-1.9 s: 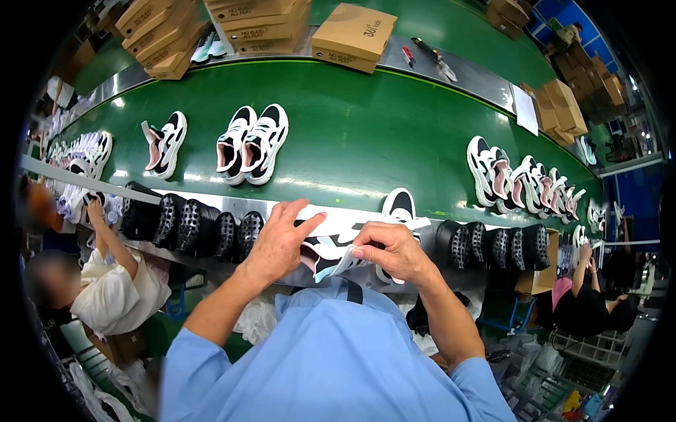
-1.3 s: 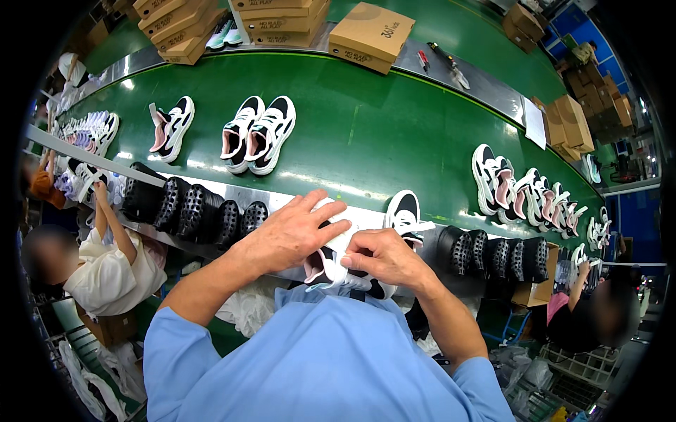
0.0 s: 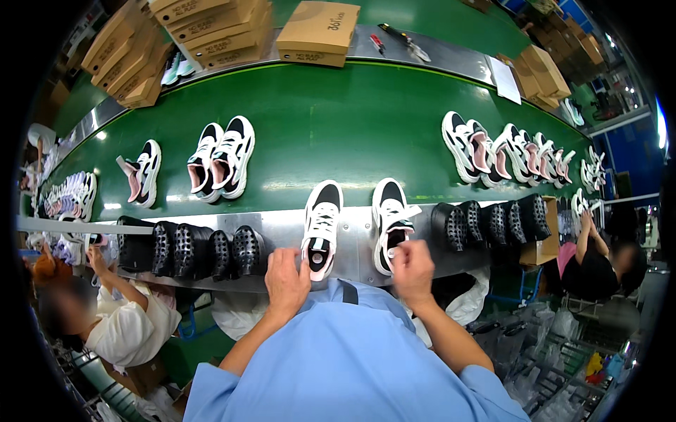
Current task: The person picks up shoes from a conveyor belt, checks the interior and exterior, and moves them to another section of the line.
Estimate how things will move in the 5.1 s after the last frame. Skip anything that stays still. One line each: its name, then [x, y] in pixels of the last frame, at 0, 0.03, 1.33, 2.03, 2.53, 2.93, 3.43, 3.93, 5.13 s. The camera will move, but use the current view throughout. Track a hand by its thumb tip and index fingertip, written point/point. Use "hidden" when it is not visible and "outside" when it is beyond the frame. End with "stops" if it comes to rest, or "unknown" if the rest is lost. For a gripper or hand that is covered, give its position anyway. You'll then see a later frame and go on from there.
left hand: [306, 261]/[298, 248] [314, 262]/[308, 250] [369, 250]/[377, 239] [372, 246]/[357, 250] [363, 245]/[358, 251] [358, 239]/[357, 249] [366, 242]/[361, 245] [371, 241]/[372, 231] [368, 243]/[361, 242]
right hand: [392, 251]/[402, 245] [397, 249]/[406, 244] [374, 248]/[376, 254] [365, 251]/[366, 253] [383, 224]/[392, 234] [377, 243]/[381, 255] [372, 244]/[373, 253] [380, 249]/[382, 246] [372, 243]/[380, 254]

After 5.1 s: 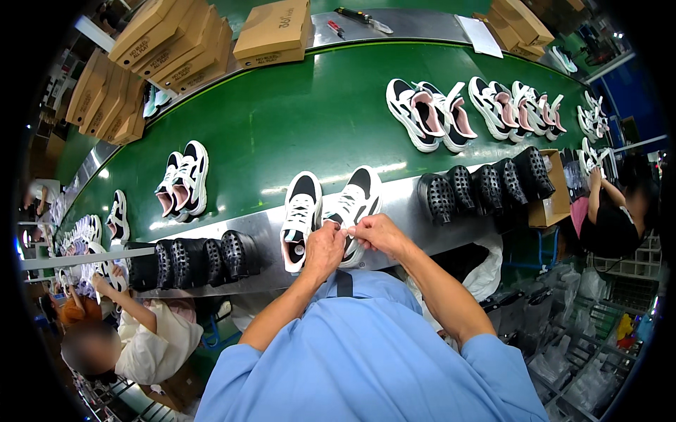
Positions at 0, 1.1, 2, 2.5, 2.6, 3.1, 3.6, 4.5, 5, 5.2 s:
black and white sneaker: [300, 219] [300, 219] [300, 219] [305, 211] [307, 211] [314, 209] [306, 193] [235, 174] stops
black and white sneaker: [354, 212] [358, 218] [360, 207] [347, 205] [347, 205] [354, 205] [347, 196] [265, 159] stops
black and white sneaker: [413, 114] [413, 114] [413, 114] [413, 114] [413, 114] [413, 114] [413, 114] [381, 128] [349, 210] [346, 211]
black and white sneaker: [445, 116] [445, 116] [445, 116] [445, 116] [445, 116] [445, 116] [445, 116] [413, 114] [397, 185] [395, 193]
left hand: [343, 230]/[338, 230] [344, 231]/[345, 234] [356, 234]/[359, 226] [322, 269]/[331, 253] [329, 266]/[338, 248] [341, 258]/[346, 247] [329, 217]/[328, 199] [326, 206]/[319, 181] [356, 207]/[346, 184] [355, 203]/[346, 198]
right hand: [348, 230]/[358, 239] [356, 235]/[369, 242] [366, 230]/[371, 228] [353, 227]/[358, 225] [354, 227]/[361, 223] [354, 227]/[360, 226] [405, 149]/[414, 142] [399, 154]/[403, 149] [374, 229]/[387, 223] [506, 196]/[519, 196]

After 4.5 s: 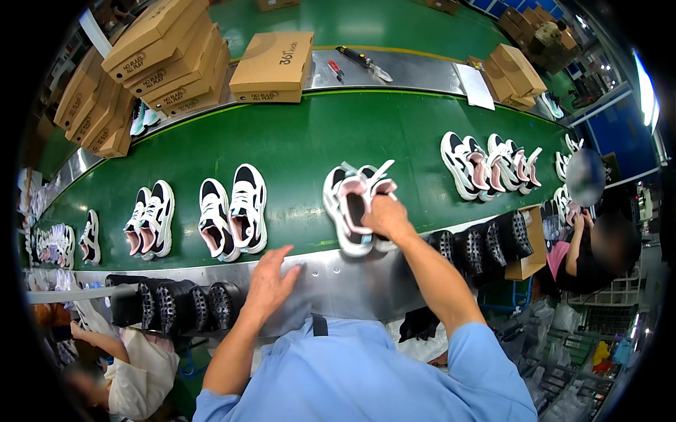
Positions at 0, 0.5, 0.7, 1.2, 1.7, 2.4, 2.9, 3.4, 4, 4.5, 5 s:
black and white sneaker: [348, 210] [302, 281] [302, 278] [306, 277] [298, 275] [298, 275] [319, 264] stops
black and white sneaker: [379, 205] [336, 264] [337, 265] [341, 263] [345, 267] [355, 261] stops
black perforated shoe insert: hidden hidden [498, 250] [502, 250] [358, 292] hidden hidden hidden hidden hidden hidden
black perforated shoe insert: hidden hidden hidden hidden hidden hidden [153, 304] [150, 307] [281, 280] [308, 314] [333, 307]
left hand: [294, 270]/[288, 246] [322, 273]/[313, 251] [322, 267]/[314, 262] [323, 265]/[316, 259] [337, 269]/[333, 262] [349, 273]/[336, 243] [312, 288]/[310, 265] [156, 323]/[140, 321] [273, 328]/[250, 306] [305, 278]/[306, 274] [314, 268]/[308, 256]
right hand: [370, 217]/[375, 210] [338, 295]/[352, 288] [474, 264]/[488, 261] [498, 265]/[512, 269] [364, 299]/[381, 306] [361, 273]/[374, 270] [355, 275]/[368, 268] [344, 317]/[353, 314] [281, 294]/[278, 280] [311, 338]/[339, 321] [340, 325]/[361, 323]

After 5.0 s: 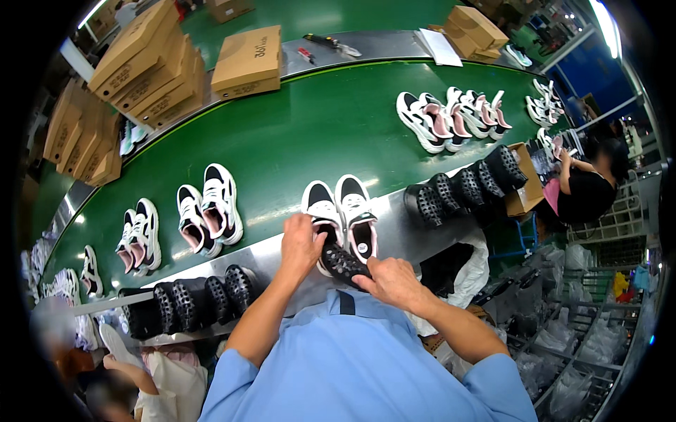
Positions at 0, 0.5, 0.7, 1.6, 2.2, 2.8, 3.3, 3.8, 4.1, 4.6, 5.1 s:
black and white sneaker: [322, 224] [320, 236] [318, 234] [318, 237] [317, 231] [316, 234] [303, 217] [246, 190] stops
black and white sneaker: [357, 218] [357, 218] [357, 218] [357, 218] [357, 218] [359, 220] [338, 220] [277, 177] stops
black and white sneaker: [419, 122] [419, 122] [419, 122] [419, 122] [419, 122] [419, 122] [419, 122] [402, 125] [362, 145] [321, 238] [322, 238]
black and white sneaker: [443, 122] [443, 122] [443, 122] [443, 122] [443, 122] [443, 122] [443, 122] [428, 122] [392, 141] [352, 226] [354, 226]
left hand: [318, 232]/[310, 220] [318, 236]/[323, 229] [315, 241]/[309, 231] [306, 255]/[298, 244] [325, 253]/[323, 242] [325, 283]/[332, 265] [331, 258]/[329, 243] [280, 229]/[275, 204] [305, 224]/[292, 202] [314, 247]/[298, 210] [344, 235]/[334, 225]
right hand: [356, 279]/[376, 274] [334, 256]/[333, 248] [330, 252]/[331, 241] [324, 242]/[313, 236] [328, 225]/[332, 226] [368, 244]/[376, 229] [408, 181]/[411, 171] [419, 153]/[419, 139] [370, 167]/[375, 158] [406, 234]/[413, 217] [486, 197]/[501, 196]

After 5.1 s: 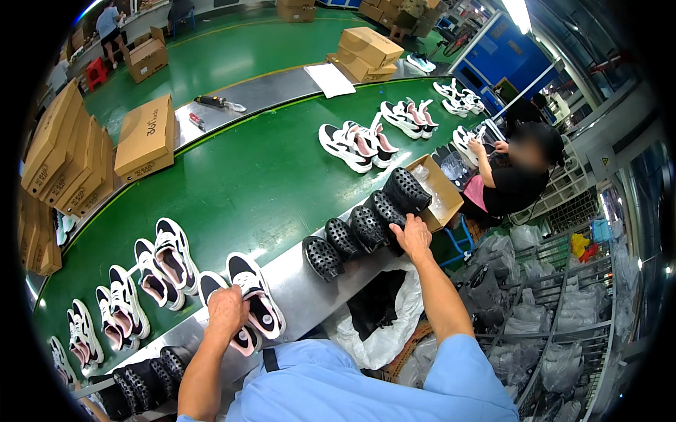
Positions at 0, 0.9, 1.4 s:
black and white sneaker: [256, 294] [270, 283] [271, 282]
left hand: [248, 306]/[237, 297] [276, 302]/[274, 290] [277, 299]/[256, 271]
right hand: [392, 226]/[409, 219] [287, 309]/[299, 305] [285, 292]/[294, 282]

